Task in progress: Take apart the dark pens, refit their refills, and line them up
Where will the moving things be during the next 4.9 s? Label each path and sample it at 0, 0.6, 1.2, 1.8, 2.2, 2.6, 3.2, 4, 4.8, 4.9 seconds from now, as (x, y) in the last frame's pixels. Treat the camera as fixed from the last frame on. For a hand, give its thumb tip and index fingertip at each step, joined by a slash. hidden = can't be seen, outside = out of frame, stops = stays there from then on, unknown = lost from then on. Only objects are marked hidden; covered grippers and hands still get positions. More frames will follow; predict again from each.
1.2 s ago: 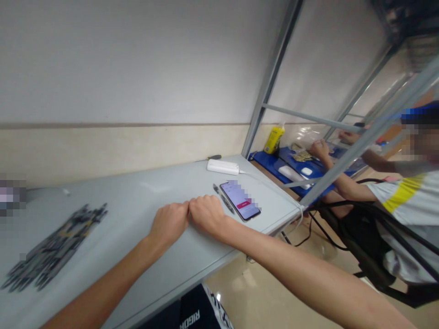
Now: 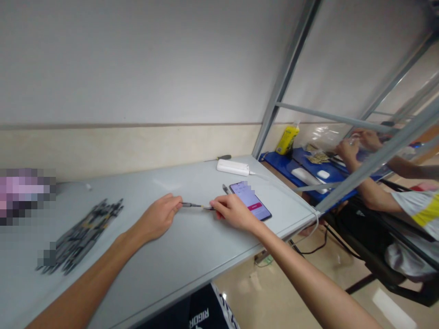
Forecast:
left hand: (182, 204)/(181, 213) (182, 203)/(180, 212) (182, 197)/(168, 213) (179, 197)/(167, 211) (179, 197)/(167, 211) (180, 197)/(168, 212) (180, 200)/(168, 216) (179, 200)/(175, 209) (184, 204)/(179, 214) (183, 203)/(179, 214)
right hand: (210, 203)/(214, 216) (213, 200)/(212, 201) (224, 196)/(220, 194) (231, 196)/(228, 191) (229, 198)/(226, 193) (226, 200)/(223, 195) (215, 204)/(212, 199) (211, 201)/(209, 195) (211, 205)/(209, 205) (209, 210)/(207, 200)

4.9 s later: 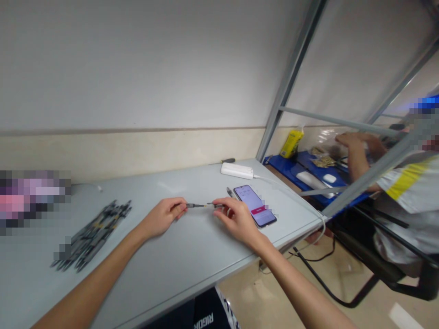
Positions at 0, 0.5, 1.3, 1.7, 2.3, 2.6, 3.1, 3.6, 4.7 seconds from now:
dark gray pen: (203, 206) (204, 208) (209, 208) (209, 208) (203, 201) (208, 201) (214, 196) (217, 196) hidden
left hand: (188, 206)/(184, 216) (191, 208)/(185, 217) (193, 206)/(198, 211) (194, 208)/(197, 212) (191, 205)/(195, 204) (206, 220)/(205, 214) (186, 199)/(186, 205) (175, 200)/(173, 199) (139, 202)/(144, 198)
right hand: (213, 212)/(212, 203) (215, 212)/(212, 207) (220, 204)/(219, 214) (219, 200)/(218, 211) (217, 192)/(223, 198) (223, 171)/(219, 182) (220, 164)/(222, 177) (218, 165)/(221, 181) unknown

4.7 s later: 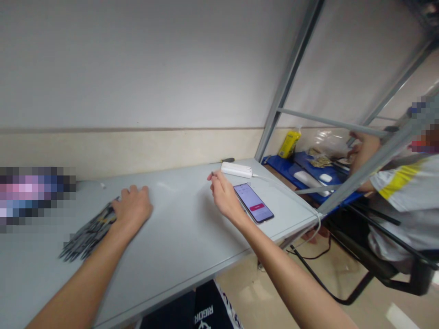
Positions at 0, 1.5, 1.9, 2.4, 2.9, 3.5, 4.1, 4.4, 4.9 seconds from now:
dark gray pen: hidden (230, 203) (225, 192) (233, 198) stops
dark gray pen: hidden hidden (168, 200) (176, 206) (201, 201) (199, 211) (199, 219) (196, 217) (201, 206)
left hand: (142, 199)/(146, 195) (145, 202)/(152, 198) (165, 202)/(172, 196) (175, 206)/(180, 203) (190, 205)/(194, 202) (191, 212)/(193, 214) (188, 217)/(190, 221) (188, 220)/(190, 226) (199, 207)/(195, 215)

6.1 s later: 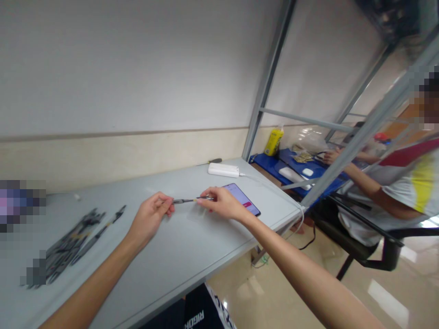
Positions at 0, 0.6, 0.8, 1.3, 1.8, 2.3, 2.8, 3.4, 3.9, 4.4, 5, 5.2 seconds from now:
dark gray pen: (190, 200) (191, 200) (191, 200) (184, 197) (186, 199) (187, 205) (186, 203) (189, 209) (193, 208) (189, 207) (193, 209) (194, 208)
left hand: (175, 199)/(172, 205) (176, 198)/(172, 207) (172, 197)/(169, 214) (160, 193)/(158, 215) (163, 194)/(160, 217) (169, 195)/(165, 214) (168, 195)/(165, 199) (173, 198)/(170, 203) (179, 202)/(176, 208) (178, 202)/(173, 209) (181, 204)/(175, 213) (181, 204)/(177, 214)
right hand: (198, 202)/(201, 201) (203, 200)/(202, 197) (205, 199)/(205, 195) (214, 195)/(214, 191) (210, 197)/(210, 194) (199, 205)/(198, 202) (197, 209)/(194, 204) (200, 209)/(198, 218) (207, 205)/(203, 198) (203, 211)/(200, 207) (206, 208)/(203, 211) (206, 204)/(207, 211)

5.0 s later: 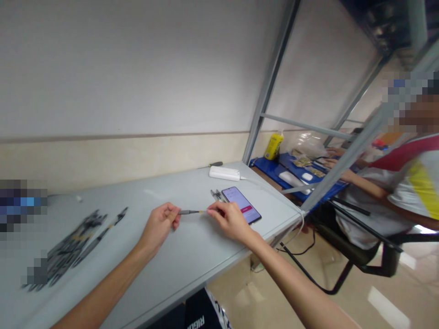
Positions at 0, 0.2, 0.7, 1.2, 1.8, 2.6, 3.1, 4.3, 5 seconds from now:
dark gray pen: (195, 212) (197, 211) (204, 208) (209, 203) (220, 197) (202, 206) (206, 202) (218, 204) (218, 204)
dark gray pen: (104, 233) (104, 233) (104, 233) (104, 233) (104, 233) hidden hidden (137, 206) (179, 212)
left hand: (184, 206)/(178, 216) (185, 206)/(179, 216) (205, 227)/(201, 231) (185, 209)/(185, 209) (148, 205)/(149, 200) (132, 210)/(139, 208) (130, 211)/(139, 206) (130, 215)/(138, 209) (182, 214)/(183, 214)
right hand: (208, 211)/(205, 214) (209, 207)/(209, 213) (215, 178)/(208, 193) (212, 174)/(215, 183) (218, 167)/(222, 176) (199, 187)/(192, 189) (205, 195)/(205, 197) (184, 215)/(186, 209) (184, 216)/(180, 213)

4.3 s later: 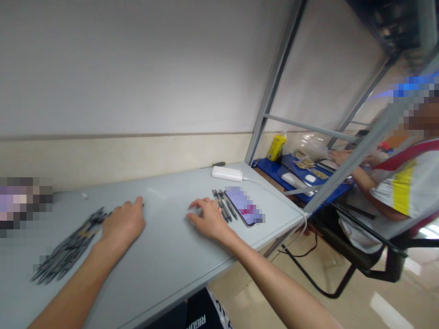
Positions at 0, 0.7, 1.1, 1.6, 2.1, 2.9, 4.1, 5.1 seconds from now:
dark gray pen: (142, 205) (183, 211) (189, 209) (188, 211) (185, 216) (189, 213) (185, 206) (182, 208)
left hand: (134, 213)/(141, 207) (185, 214)/(186, 213) (179, 212)/(181, 213) (178, 215)/(183, 213) (174, 217)/(174, 224) (186, 214)/(180, 226) (171, 199)/(165, 205) (171, 199)/(163, 204)
right hand: (187, 215)/(188, 209) (187, 215)/(183, 212) (194, 215)/(195, 215) (185, 226)/(195, 227) (192, 218)/(191, 220) (191, 213)/(194, 214) (196, 202)/(195, 206) (198, 203)/(196, 205)

